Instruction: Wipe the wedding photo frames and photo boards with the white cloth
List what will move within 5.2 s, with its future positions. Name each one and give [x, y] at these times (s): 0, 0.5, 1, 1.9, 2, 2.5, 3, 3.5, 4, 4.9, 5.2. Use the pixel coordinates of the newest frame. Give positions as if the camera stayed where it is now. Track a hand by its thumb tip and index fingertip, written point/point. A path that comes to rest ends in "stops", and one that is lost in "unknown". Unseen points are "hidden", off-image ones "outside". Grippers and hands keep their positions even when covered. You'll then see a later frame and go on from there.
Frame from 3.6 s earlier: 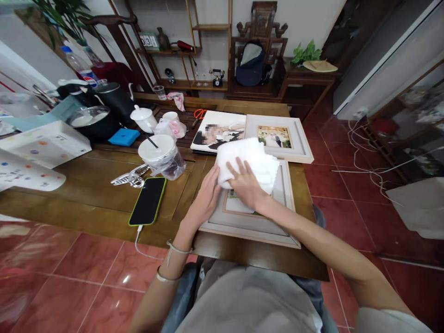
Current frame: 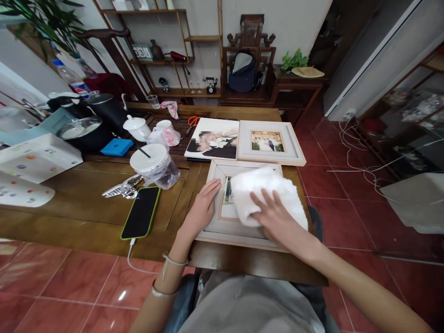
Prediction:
white cloth: [268, 196] [272, 188] [261, 178] [252, 174] [243, 176] [243, 218] [295, 187] [238, 168] [303, 162] [275, 207] [266, 224]
left hand: [212, 197]/[226, 183] [212, 197]/[226, 183] [213, 197]/[226, 183] [216, 195]/[220, 178] [216, 195]/[218, 176] [216, 196]/[221, 180] [220, 198]/[229, 187] stops
right hand: [268, 222]/[250, 216] [280, 211]/[274, 212] [261, 197]/[245, 196] [250, 191]/[234, 186] [238, 196]/[226, 194] [228, 245]/[222, 245] [320, 187]/[323, 203] [242, 187]/[227, 185] [322, 175]/[315, 185] [276, 234]/[259, 227] [278, 251]/[273, 251]

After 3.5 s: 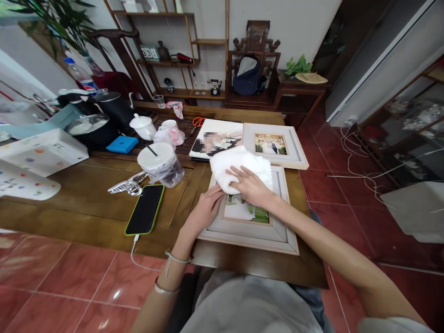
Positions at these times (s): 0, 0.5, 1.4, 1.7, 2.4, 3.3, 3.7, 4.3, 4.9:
white cloth: [241, 169] [305, 166] [277, 208] [268, 225] [265, 173] [266, 173] [246, 207] [287, 212] [247, 174]
left hand: [224, 197]/[233, 192] [223, 197]/[232, 192] [223, 197]/[231, 192] [223, 197]/[231, 191] [223, 197]/[231, 192] [222, 195]/[230, 189] [217, 194]/[220, 177] [223, 198]/[230, 186] [218, 198]/[221, 177]
right hand: [244, 188]/[229, 186] [323, 178]/[317, 188] [278, 236]/[260, 228] [280, 252]/[275, 251] [264, 196]/[252, 191] [268, 205]/[262, 213] [223, 233]/[223, 230] [314, 239]/[296, 252] [237, 194]/[225, 188]

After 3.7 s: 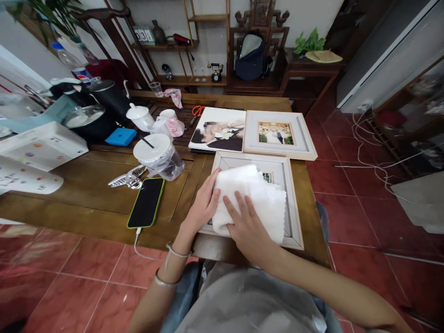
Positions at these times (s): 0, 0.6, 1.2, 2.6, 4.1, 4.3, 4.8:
white cloth: [249, 201] [292, 207] [250, 166] [245, 159] [277, 169] [278, 187] [305, 230]
left hand: [218, 188]/[221, 170] [225, 191]/[232, 179] [219, 192]/[222, 170] [220, 191]/[232, 180] stops
right hand: [225, 227]/[225, 223] [322, 236]/[301, 248] [240, 187]/[226, 181] [246, 180]/[228, 174] [280, 192]/[261, 182] [280, 212]/[259, 201] [313, 238]/[307, 245]

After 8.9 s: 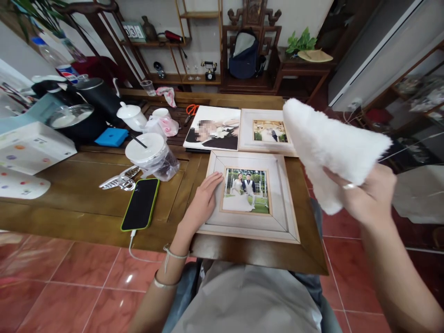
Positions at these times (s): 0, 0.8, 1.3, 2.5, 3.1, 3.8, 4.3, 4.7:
white cloth: [329, 150] [273, 188] [282, 195] [287, 216] [248, 143] [273, 183] [269, 147] [242, 178]
left hand: [213, 191]/[227, 178] [214, 190]/[227, 178] [216, 189]/[226, 177] [216, 189]/[227, 178] [216, 188]/[227, 178] [217, 188]/[227, 177] [220, 188]/[226, 175] [219, 184]/[220, 165]
right hand: [325, 173]/[330, 185] [269, 216]/[254, 204] [278, 211]/[291, 218] [284, 220]/[282, 220] [246, 163]/[240, 169] [293, 206]/[281, 214] [275, 172]/[265, 175] [230, 198]/[221, 196]

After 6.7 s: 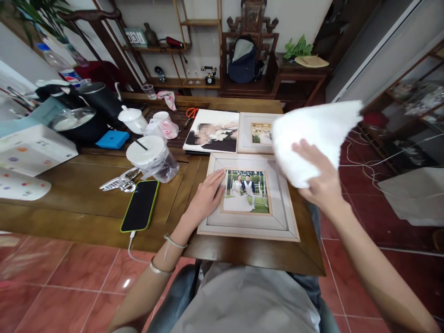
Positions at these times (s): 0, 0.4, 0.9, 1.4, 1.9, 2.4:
white cloth: [314, 139] [265, 162] [265, 220] [308, 136] [270, 172] [265, 215]
right hand: [299, 179]/[297, 190] [275, 184]/[264, 186] [289, 251]/[277, 257] [298, 175]/[289, 168] [273, 189]/[260, 188] [292, 237]/[279, 247]

